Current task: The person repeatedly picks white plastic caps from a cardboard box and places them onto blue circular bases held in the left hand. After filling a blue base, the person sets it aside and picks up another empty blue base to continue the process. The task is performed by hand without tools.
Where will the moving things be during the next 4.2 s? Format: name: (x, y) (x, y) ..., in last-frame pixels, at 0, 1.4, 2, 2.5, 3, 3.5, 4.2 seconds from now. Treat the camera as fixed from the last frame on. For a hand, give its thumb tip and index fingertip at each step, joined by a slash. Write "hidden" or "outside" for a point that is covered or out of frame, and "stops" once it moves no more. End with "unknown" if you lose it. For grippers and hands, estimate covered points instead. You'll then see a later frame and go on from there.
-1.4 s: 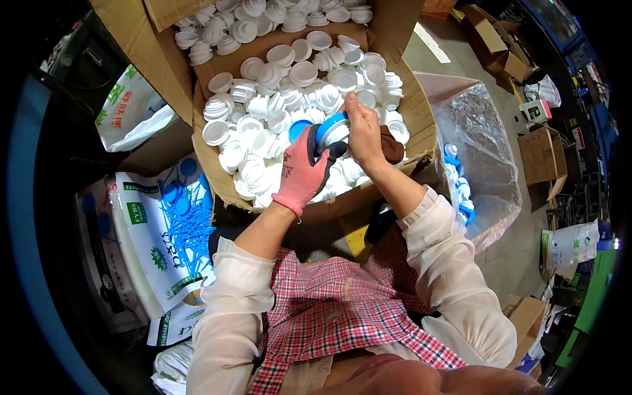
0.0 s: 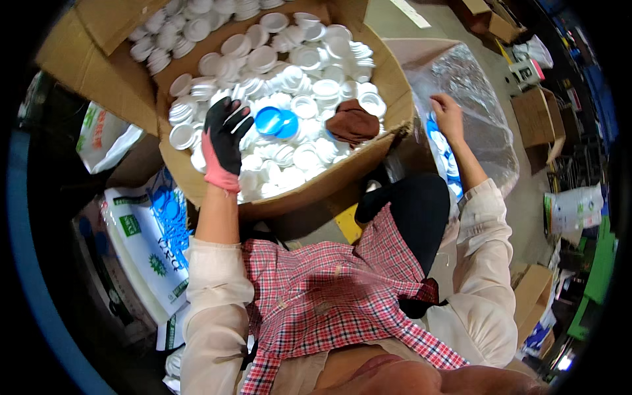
blue round base: (269, 120) (225, 110) (252, 134) (270, 101) (265, 121) stops
white ribbed cap: hidden (329, 74) (303, 111) (288, 151) (267, 119) (261, 125) (263, 124)
left hand: (217, 110)/(229, 101) (178, 106)/(218, 80) (208, 111)/(257, 101) (241, 111)/(244, 81) (220, 108)/(263, 85) (226, 112)/(260, 90) (251, 121)/(259, 93)
right hand: (431, 106)/(429, 103) (329, 74)/(328, 60) (306, 151)/(290, 93) (302, 174)/(274, 137) (275, 148)/(268, 95) (267, 154)/(256, 104) (273, 150)/(258, 105)

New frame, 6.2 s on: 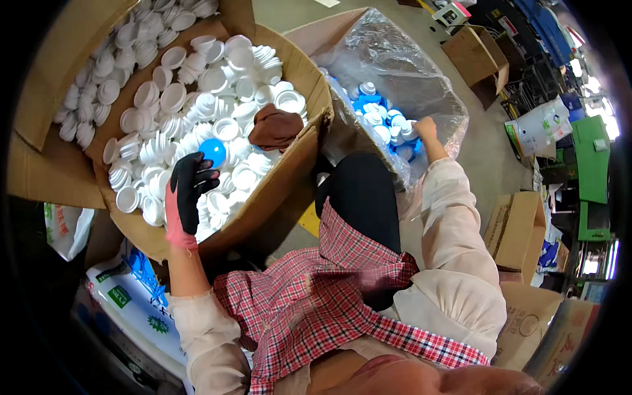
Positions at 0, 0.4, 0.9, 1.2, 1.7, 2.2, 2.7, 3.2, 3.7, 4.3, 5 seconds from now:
blue round base: (211, 153) (211, 153) (165, 165) (99, 218) (93, 227) (119, 212) (95, 238) (95, 238) (94, 238) (155, 182) (197, 137)
white ribbed cap: hidden hidden hidden (239, 123) (191, 147) (191, 140) (175, 167) (168, 175) (166, 177) (212, 157) (231, 128)
left hand: (192, 161)/(203, 154) (146, 165)/(157, 154) (181, 167)/(156, 157) (146, 173)/(149, 147) (129, 176)/(153, 142) (126, 170)/(157, 142) (142, 172)/(154, 137) (167, 184)/(150, 156) (171, 187)/(150, 150) (207, 177)/(190, 158) (182, 165)/(201, 152)
right hand: (412, 124)/(420, 124) (269, 116)/(265, 104) (195, 137)/(198, 134) (244, 123)/(239, 118) (193, 134)/(184, 123) (205, 164)/(181, 117) (192, 192)/(170, 144) (187, 198)/(159, 160) (188, 201)/(158, 161) (197, 102)/(213, 133) (239, 113)/(232, 107)

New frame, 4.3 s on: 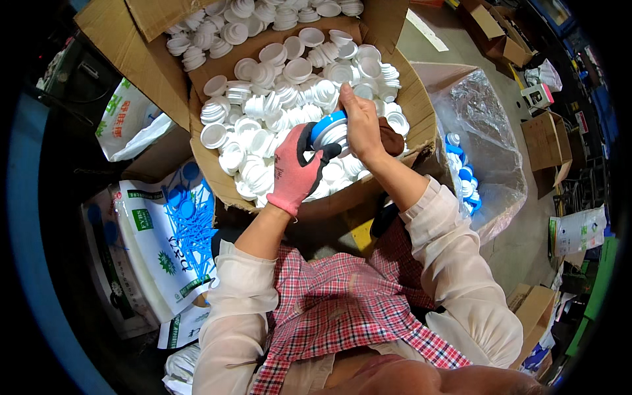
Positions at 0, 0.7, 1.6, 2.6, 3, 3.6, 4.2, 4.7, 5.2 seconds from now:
brown cloth: (390, 139) (390, 139) (371, 144) (405, 105) stops
blue round base: (329, 127) (363, 113) hidden hidden hidden hidden hidden hidden hidden
white ribbed cap: (336, 137) (358, 121) hidden hidden hidden hidden hidden hidden hidden
blue round base: (356, 149) (356, 149) (356, 149) (298, 125) (298, 125) (302, 123) (292, 118) (308, 123) (307, 123)
white ribbed cap: hidden hidden hidden hidden (333, 103) (331, 163) (363, 111) (306, 131) (305, 131)
left hand: (322, 152)/(313, 128) (303, 131)/(318, 129) (299, 120)/(308, 119) (249, 105)/(290, 95) (247, 104)/(297, 92) (271, 120)/(295, 96) (248, 108)/(289, 97) (296, 130)/(297, 104) (276, 130)/(293, 99)
right hand: (346, 85)/(343, 117) (371, 112)/(363, 105) (380, 145)/(369, 129) (366, 132)/(364, 126) (347, 103)/(354, 101) (351, 184)/(322, 160) (381, 132)/(366, 88) (317, 158)/(306, 114) (318, 156)/(304, 113)

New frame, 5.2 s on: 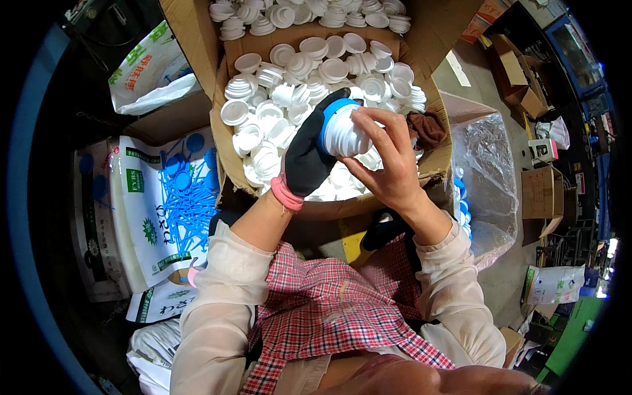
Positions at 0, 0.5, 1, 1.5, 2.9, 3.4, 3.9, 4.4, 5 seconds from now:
brown cloth: (426, 128) (426, 128) (426, 128) (426, 128) (426, 128) (426, 128) (426, 128) (419, 135) (357, 62)
blue round base: (338, 123) (355, 131) (348, 128) hidden hidden hidden hidden hidden hidden
white ribbed cap: (349, 131) (366, 141) (361, 137) (479, 203) hidden hidden hidden hidden hidden
bunch of blue round bases: hidden hidden hidden hidden (210, 160) (213, 159) (195, 161) (171, 164) (244, 54)
left hand: (321, 123)/(343, 98) (360, 151)/(354, 113) (345, 146)/(339, 131) (341, 131)/(344, 125) (181, 171)/(175, 167) (229, 173)/(214, 159) (221, 163)/(213, 150) (162, 171)/(161, 160) (251, 53)/(247, 49)
right hand: (351, 159)/(356, 114) (392, 106)/(370, 119) (389, 99)/(367, 119) (465, 204)/(477, 195) (351, 202)/(346, 183) (328, 216)/(331, 197) (326, 212)/(328, 192) (428, 145)/(432, 134) (365, 55)/(363, 50)

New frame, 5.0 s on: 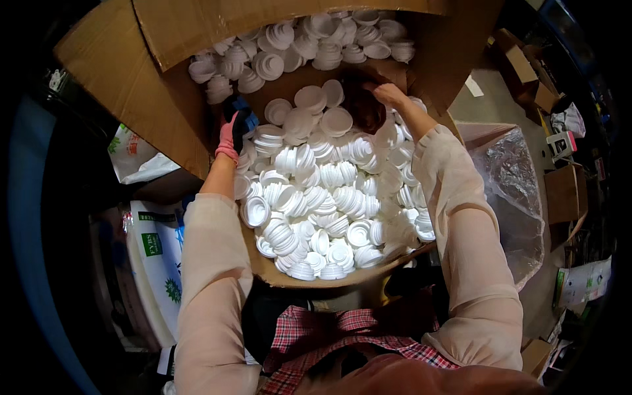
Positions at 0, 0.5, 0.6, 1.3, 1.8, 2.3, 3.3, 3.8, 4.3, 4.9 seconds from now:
brown cloth: (363, 103) (374, 194) (385, 177) (366, 226) (400, 200) (375, 221) (374, 225) (360, 241) (359, 243) (351, 217)
bunch of blue round bases: (242, 112) (318, 154) (297, 137) (353, 199) (337, 194) (356, 220) stops
bunch of blue round bases: hidden hidden hidden hidden hidden hidden (171, 263) (193, 228) (181, 229) (299, 203)
blue round base: hidden hidden hidden hidden hidden hidden (183, 274) (194, 253) (200, 242) (275, 255)
left hand: (248, 111)/(245, 104) (317, 152)/(310, 138) (295, 136)/(294, 131) (373, 222)/(372, 210) (342, 187)/(349, 178) (350, 198)/(366, 200) (302, 193)/(283, 167) (199, 233)/(198, 223) (190, 239)/(184, 234) (292, 225)/(301, 216)
right hand: (371, 93)/(368, 87) (363, 172)/(360, 163) (388, 163)/(383, 155) (378, 249)/(373, 244) (408, 209)/(404, 190) (379, 229)/(377, 219) (382, 233)/(375, 215) (371, 255)/(369, 235) (368, 254)/(365, 234) (364, 237)/(358, 222)

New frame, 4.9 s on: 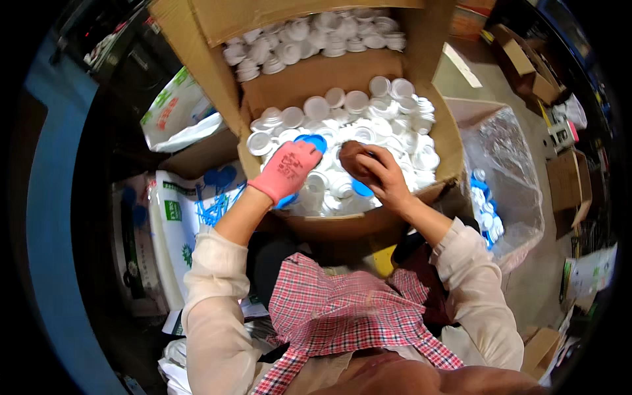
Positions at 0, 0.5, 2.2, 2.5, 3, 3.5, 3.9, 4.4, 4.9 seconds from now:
brown cloth: (354, 160) (363, 162) (358, 169) (368, 151) (383, 173) (367, 171) (356, 175) (363, 179) (350, 195)
bunch of blue round bases: (312, 145) (364, 137) (350, 149) (354, 160) (358, 149) stops
blue round base: (286, 200) (286, 200) (286, 200) (286, 200) (292, 210) (347, 167) (352, 163) (354, 162) (350, 171)
left hand: (306, 169)/(313, 160) (341, 131)/(363, 132) (337, 137)/(355, 139) (358, 143)/(368, 140) (302, 180)/(296, 172) (332, 161)/(341, 150) (329, 143)/(363, 148) (354, 159)/(349, 151) (215, 183)/(203, 178)
right hand: (366, 179)/(360, 161) (367, 180)/(365, 163) (360, 184)/(350, 167) (371, 165)/(365, 141) (386, 181)/(379, 170) (372, 186)/(363, 168) (358, 189)/(349, 170) (363, 188)/(362, 172) (357, 205)/(350, 186)

